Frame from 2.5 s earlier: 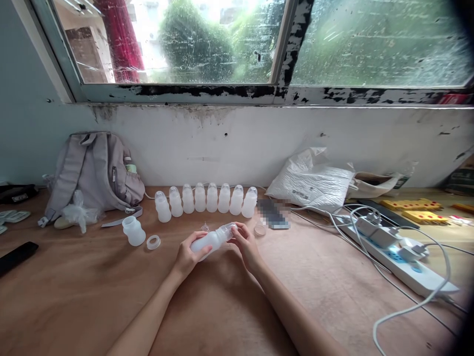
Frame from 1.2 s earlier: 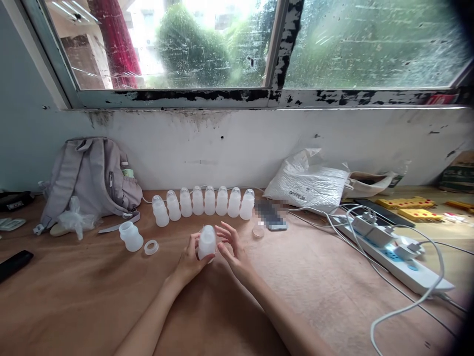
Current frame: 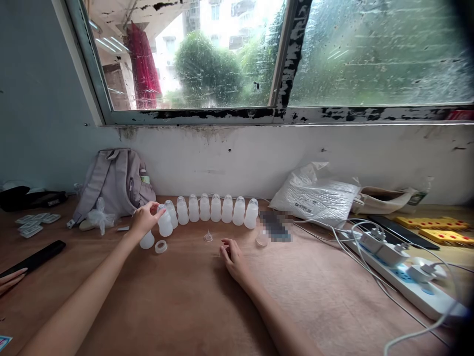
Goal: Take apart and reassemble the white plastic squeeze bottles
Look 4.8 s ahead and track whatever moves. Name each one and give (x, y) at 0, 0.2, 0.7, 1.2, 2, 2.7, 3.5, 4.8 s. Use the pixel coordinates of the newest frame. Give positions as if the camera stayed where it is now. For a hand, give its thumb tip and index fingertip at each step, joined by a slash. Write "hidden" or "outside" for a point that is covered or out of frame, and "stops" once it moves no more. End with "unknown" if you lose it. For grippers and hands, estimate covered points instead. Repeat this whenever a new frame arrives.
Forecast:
white screw ring: (161, 246) (161, 246) (161, 246) (179, 244) (211, 241) (219, 250) (222, 252) (209, 250)
clear silicone nipple: (208, 236) (208, 236) (208, 236) (208, 236) (220, 251) (222, 253) (223, 252) (215, 253)
left hand: (164, 209)/(160, 207) (160, 209)/(155, 207) (159, 210)/(154, 207) (177, 252)/(177, 242) (206, 235)/(213, 237) (216, 247)/(221, 243) (219, 256)/(223, 248) (207, 241)/(215, 246)
right hand: (223, 247)/(221, 243) (222, 248)/(220, 243) (221, 248)/(219, 245) (208, 253)/(205, 241) (223, 252)/(222, 248) (221, 253)/(221, 252) (224, 253)/(226, 257) (219, 254)/(218, 257)

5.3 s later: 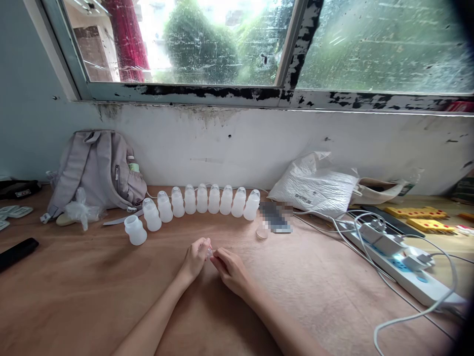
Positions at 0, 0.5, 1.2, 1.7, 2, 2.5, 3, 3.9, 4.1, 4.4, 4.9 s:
white plastic bottle: (136, 230) (136, 230) (136, 230) (134, 227) (161, 229) (203, 241) (208, 244) (216, 255) (218, 278) (224, 263) (213, 249)
white screw ring: (207, 252) (207, 253) (210, 245) (211, 245) (215, 241) (217, 241) (219, 246) (225, 249) (227, 256) (231, 251) (220, 241)
clear silicone nipple: (211, 254) (210, 256) (216, 248) (218, 247) (221, 244) (224, 242) (226, 246) (229, 247) (228, 244) (227, 240) (225, 234)
left hand: (209, 239)/(210, 252) (207, 238)/(211, 254) (198, 234)/(196, 227) (141, 220)/(124, 224) (171, 230)/(157, 219) (209, 247)/(207, 232) (211, 250)/(211, 235) (219, 261)/(219, 246) (228, 281)/(232, 267) (229, 272)/(226, 250) (221, 256)/(213, 238)
right hand: (214, 257)/(215, 267) (214, 260)/(213, 267) (220, 251)/(219, 254) (221, 249)/(219, 253) (224, 246)/(223, 249) (228, 244)/(225, 245) (229, 243)/(230, 256) (219, 251)/(222, 243) (221, 252)/(218, 250) (221, 247)/(223, 248) (261, 231)/(260, 220)

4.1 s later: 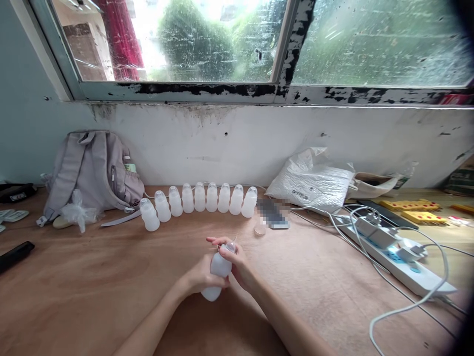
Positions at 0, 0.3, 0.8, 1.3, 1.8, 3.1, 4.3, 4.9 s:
white plastic bottle: (216, 275) (222, 260) (212, 247) (211, 246) (214, 247) (215, 248) hidden (135, 225)
white screw ring: (225, 253) (229, 248) (218, 239) (220, 239) (223, 241) (222, 243) hidden hidden
clear silicone nipple: (226, 241) (225, 237) (223, 232) (226, 236) hidden hidden hidden hidden
clear plastic cap: (259, 229) (259, 229) (259, 230) (234, 231) (230, 237) (228, 240) hidden hidden
left hand: (227, 278)/(231, 264) (227, 268)/(224, 248) (219, 253)/(211, 236) (214, 254)/(211, 236) (214, 257)/(213, 241) (215, 256)/(214, 240) unknown
right hand: (219, 249)/(216, 247) (219, 244)/(221, 245) (259, 228)/(258, 216) (243, 229)/(240, 222) (232, 236)/(230, 229) (229, 239)/(228, 232) (228, 244)/(222, 244) (239, 232)/(239, 225)

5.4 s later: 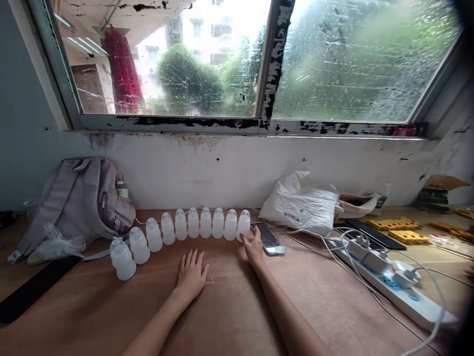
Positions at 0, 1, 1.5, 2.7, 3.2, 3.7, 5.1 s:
white plastic bottle: (243, 225) (243, 233) (245, 239) (223, 288) (230, 302) (231, 299) (201, 263)
clear plastic cap: hidden hidden hidden (236, 277) (247, 282) (249, 278) (252, 263)
white screw ring: hidden hidden hidden (233, 280) (243, 286) (245, 282) (210, 248)
left hand: (207, 265)/(204, 253) (209, 267)/(211, 259) (209, 269)/(213, 265) (223, 303)/(225, 274) (230, 300)/(236, 287) (223, 287)/(239, 302) (201, 266)/(199, 267)
right hand: (242, 234)/(253, 226) (242, 237)/(247, 228) (242, 245)/(250, 242) (234, 260)/(232, 269) (245, 261)/(244, 275) (251, 257)/(247, 270) (245, 263)/(255, 248)

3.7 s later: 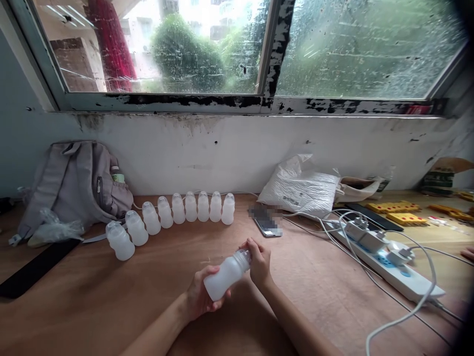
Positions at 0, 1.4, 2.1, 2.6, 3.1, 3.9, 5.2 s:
white plastic bottle: (226, 276) (197, 244) (195, 243) (217, 266) (216, 276) (206, 263) (208, 219)
clear plastic cap: (244, 257) (249, 244) (243, 236) (234, 236) stops
white screw ring: (241, 261) (206, 229) (203, 228) (233, 254) (234, 262) (231, 251) (206, 242)
clear silicone nipple: hidden (210, 222) (206, 221) (239, 250) (243, 259) hidden (207, 238)
left hand: (219, 265)/(234, 279) (198, 247)/(196, 248) (196, 245)/(194, 246) (220, 271)/(214, 263) (209, 259)/(220, 283) (200, 255)/(203, 269) (191, 241)/(192, 233)
right hand: (247, 238)/(243, 250) (242, 244)/(252, 230) (248, 242)/(248, 228) (229, 245)/(230, 252) (227, 255)/(231, 259) (234, 243)/(235, 251) (209, 219)/(216, 209)

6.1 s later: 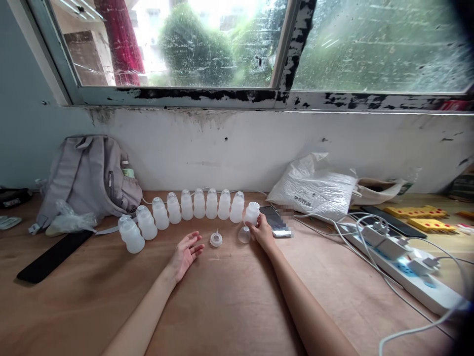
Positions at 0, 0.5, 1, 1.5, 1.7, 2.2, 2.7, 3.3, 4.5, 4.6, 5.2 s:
white screw ring: (216, 240) (216, 240) (215, 240) (201, 248) (200, 249) (200, 246) (175, 235) stops
clear silicone nipple: (216, 235) (216, 235) (216, 236) (203, 245) (203, 245) (206, 242) (208, 240) (210, 237) (207, 232) stops
left hand: (197, 238)/(197, 233) (198, 239)/(198, 233) (195, 238)/(194, 234) (206, 252)/(206, 242) (204, 250)/(205, 241) (205, 250)/(205, 239) (180, 236)/(175, 228) (205, 252)/(210, 244) (207, 254)/(209, 236) (205, 251)/(207, 236) (193, 244)/(184, 231)
right hand: (248, 222)/(254, 212) (260, 223)/(254, 223) (224, 231)/(222, 229) (205, 245)/(206, 248) (205, 244)/(207, 247) (211, 233)/(211, 242) (213, 241)/(209, 236) (217, 241)/(212, 235) (218, 242)/(209, 233) (217, 242)/(209, 234) (209, 244)/(204, 238)

